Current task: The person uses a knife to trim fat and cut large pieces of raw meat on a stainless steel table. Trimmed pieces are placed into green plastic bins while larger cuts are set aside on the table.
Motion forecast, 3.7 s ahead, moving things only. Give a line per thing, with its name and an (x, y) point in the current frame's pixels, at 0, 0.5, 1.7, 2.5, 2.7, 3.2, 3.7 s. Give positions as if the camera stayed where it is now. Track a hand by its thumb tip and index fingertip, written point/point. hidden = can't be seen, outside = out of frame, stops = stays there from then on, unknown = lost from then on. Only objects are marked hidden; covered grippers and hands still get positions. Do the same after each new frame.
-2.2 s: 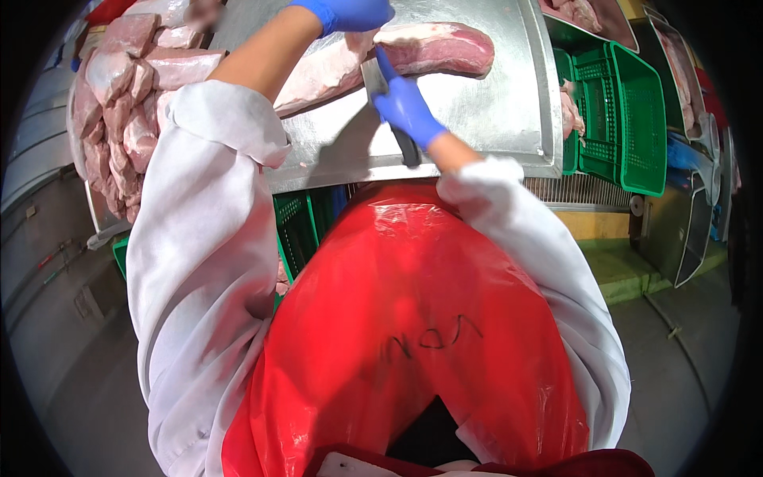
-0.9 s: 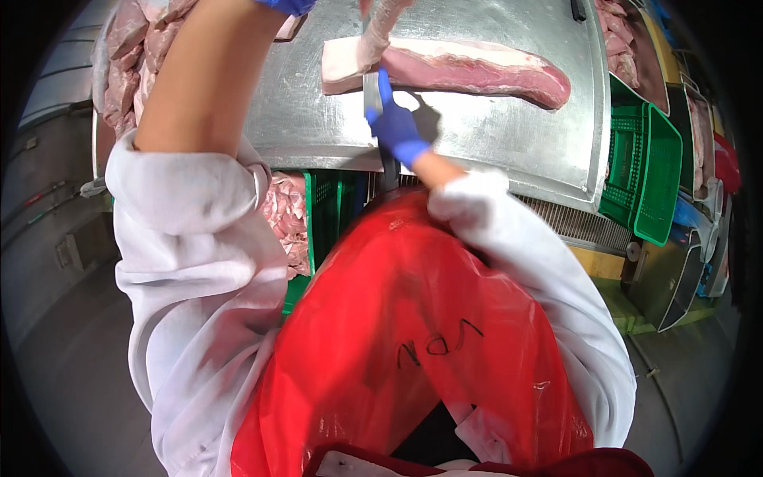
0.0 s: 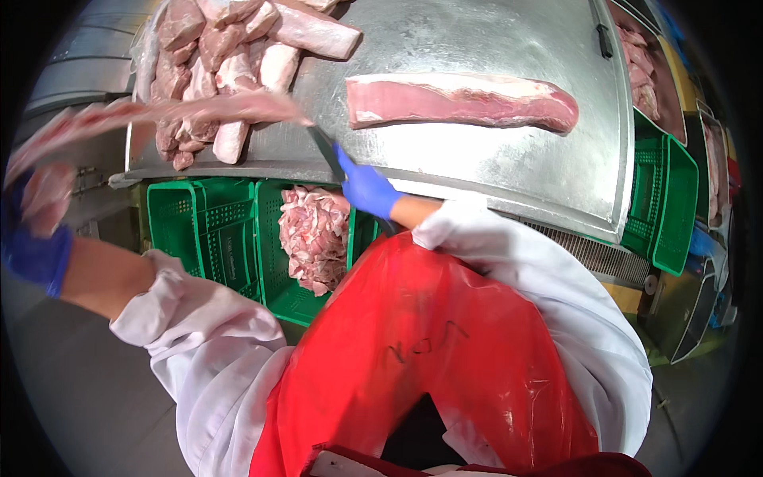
large black-handled knife: (335, 161) (430, 88) (365, 130) (570, 89) (539, 69) (399, 85) (432, 87)
long wide strip of fat: (131, 112) (150, 194) (275, 185) hidden hidden hidden hidden
left hand: (38, 185)/(33, 160) (61, 206)/(57, 186) (234, 253)/(226, 249) (396, 82)/(379, 66) (349, 117)/(340, 118) (338, 146)/(337, 149) (304, 171)/(304, 172)
right hand: (351, 170)/(341, 128) (437, 105)/(433, 67) (397, 143)/(366, 117) (562, 106)/(580, 80) (535, 85)/(542, 50) (429, 88)/(396, 78) (476, 91)/(436, 76)

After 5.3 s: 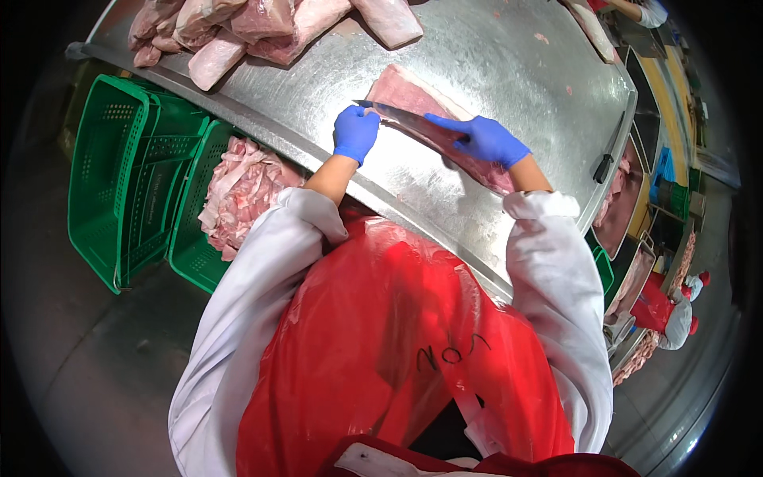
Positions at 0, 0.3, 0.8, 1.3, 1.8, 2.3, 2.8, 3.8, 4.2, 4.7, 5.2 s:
large black-handled knife: (423, 125) (387, 124) (498, 174) (531, 202) (577, 234) (546, 203) (517, 202) (506, 190) (531, 228) (520, 223) (539, 210)
small fat scrap: (371, 111) (374, 100) (246, 147) hidden hidden hidden hidden hidden hidden hidden hidden
small thin meat trimming: hidden hidden hidden hidden (510, 201) (508, 202) (505, 201) (487, 201) (482, 208) (471, 215) hidden
left hand: (374, 111)/(374, 118) (378, 101)/(374, 104) (254, 149)/(236, 146) (409, 180)/(402, 174) (508, 195)/(507, 202) (504, 194)/(504, 198) (502, 197)/(502, 200) (480, 213)/(480, 217) (475, 218)/(477, 222) (466, 218)/(467, 222) (230, 206)/(225, 207)
right hand: (453, 139)/(423, 116) (418, 129)/(388, 111) (520, 195)/(509, 169) (550, 221)/(541, 205) (573, 258)/(585, 235) (545, 232)/(556, 209) (534, 229)/(531, 209) (523, 218)/(519, 197) (552, 248)/(540, 229) (537, 244)/(528, 223) (532, 220)/(555, 206)

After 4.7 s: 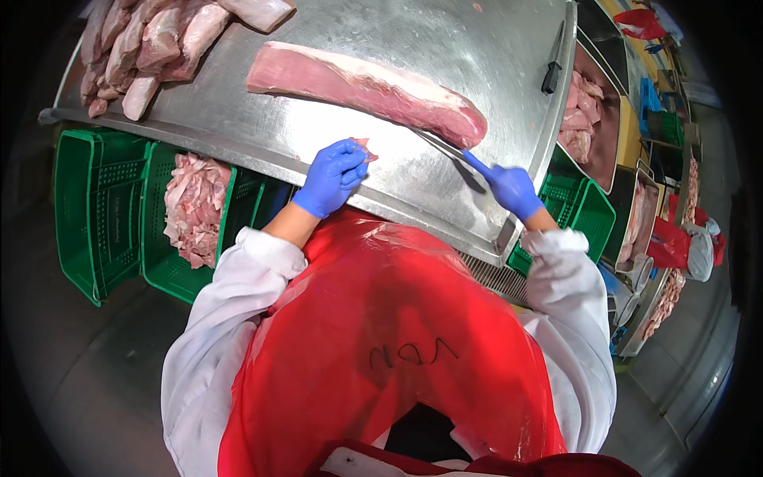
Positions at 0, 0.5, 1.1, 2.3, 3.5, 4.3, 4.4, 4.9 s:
large black-handled knife: (455, 155) (475, 136) (494, 143) (473, 119) (437, 118) (413, 115) (416, 146) (391, 145)
long pork loin: (372, 88) (372, 88) (379, 94) (403, 111) (411, 107) stops
narrow strip of fatty meat: hidden hidden hidden hidden (446, 69) (433, 61) (422, 61) (407, 53)
left hand: (359, 154)/(360, 158) (170, 208)/(168, 210) (336, 85)/(338, 59) (448, 83)/(434, 77) (448, 64)/(439, 66) (446, 42)/(441, 45) (436, 32)/(433, 35) (426, 12)/(428, 13)
right hand: (486, 176)/(464, 153) (468, 148)/(495, 126) (483, 146)/(513, 130) (468, 120)/(495, 106) (437, 128)/(441, 93) (414, 129)/(418, 92) (416, 159)/(418, 119) (391, 158)/(394, 122)

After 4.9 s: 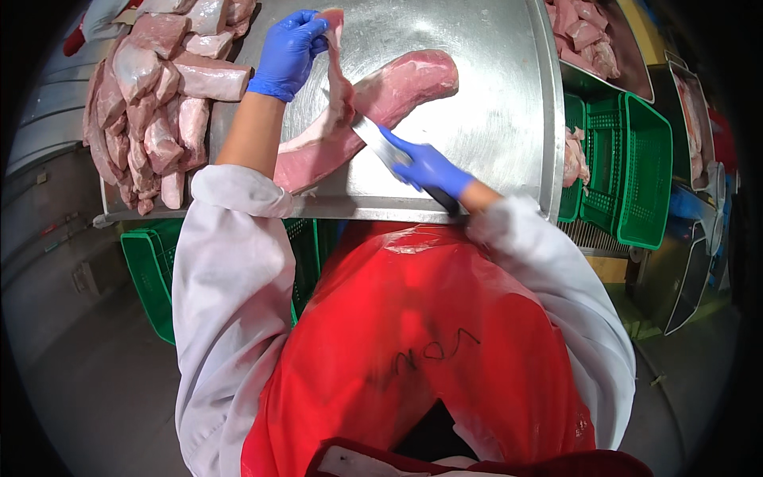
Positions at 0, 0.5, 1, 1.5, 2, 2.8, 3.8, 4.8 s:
large black-handled knife: (386, 149) (344, 132) (346, 122) (321, 138) (292, 193) (454, 54) (437, 64) (405, 114)
long pork loin: (352, 119) (324, 132) (334, 127) (330, 129) (289, 154) (351, 118) (379, 113) (366, 127)
narrow strip of fatty meat: (336, 66) (306, 74) (306, 112) (290, 133) (207, 163) hidden hidden hidden
left hand: (324, 21)/(329, 20) (245, 28)/(244, 26) (292, 127)/(291, 97) (283, 113)/(286, 97) (187, 151)/(185, 136) (261, 165)/(251, 150) (408, 68)/(402, 68) (392, 56)/(386, 61)
right hand: (391, 161)/(380, 125) (352, 153)/(345, 119) (349, 135)/(352, 95) (314, 150)/(315, 113) (295, 195)/(285, 163) (444, 64)/(456, 38) (434, 74)/(448, 46) (403, 117)/(413, 80)

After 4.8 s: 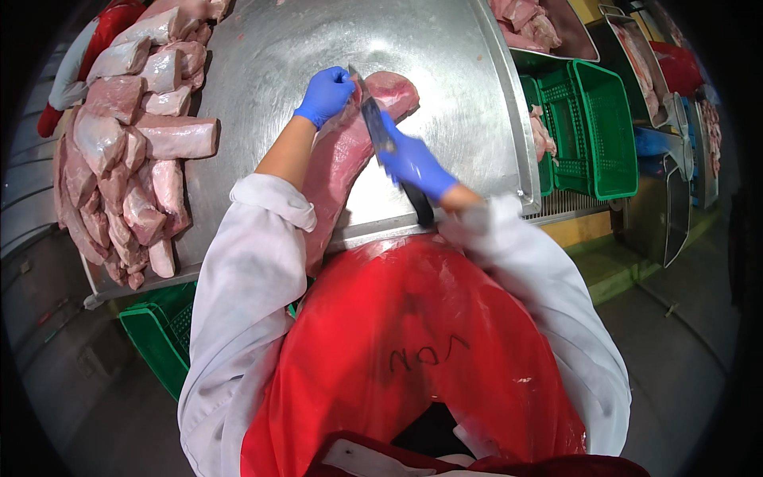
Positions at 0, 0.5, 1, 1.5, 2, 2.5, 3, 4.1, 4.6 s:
large black-handled knife: (381, 137) (397, 186) (351, 89) (359, 141) (364, 194) (297, 186) (296, 268) (335, 143) (395, 158)
long pork loin: (342, 153) (342, 153) (342, 153) (342, 153) (342, 153) (308, 163) (292, 168) (326, 143) (334, 142)
pink strip of meat and membrane: (354, 93) (302, 104) (330, 105) (320, 113) (275, 140) (225, 188) (152, 317) hidden hidden
left hand: (356, 82)/(351, 88) (295, 96)/(291, 86) (323, 105)/(323, 94) (313, 101)/(313, 89) (258, 119)/(255, 104) (188, 186)/(181, 170) (136, 376)/(123, 362) (264, 190)/(258, 188) (329, 155)/(321, 152)
right hand: (380, 140)/(382, 102) (404, 201)/(397, 159) (344, 98)/(349, 65) (361, 145)/(343, 113) (357, 185)/(330, 157) (316, 194)/(288, 170) (313, 259)/(279, 248) (346, 153)/(328, 120) (395, 184)/(395, 128)

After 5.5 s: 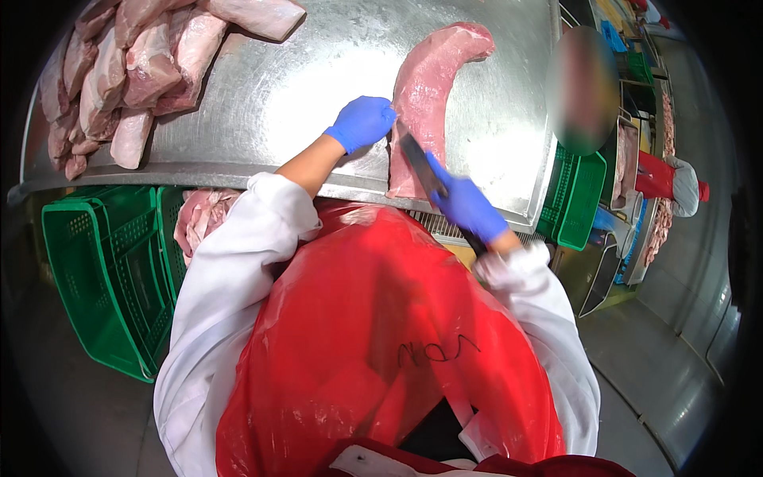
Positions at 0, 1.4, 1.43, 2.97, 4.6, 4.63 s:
large black-handled knife: (429, 181) (444, 147) (445, 153) (507, 198) (494, 222) (494, 224)
left hand: (394, 114)/(389, 119) (379, 92)/(356, 71) (379, 90)/(360, 74) unknown
right hand: (433, 189)/(430, 148) (459, 167)/(451, 132) (461, 175)/(454, 140) (501, 223)/(516, 197) (490, 244)/(504, 218) (491, 242)/(505, 216)

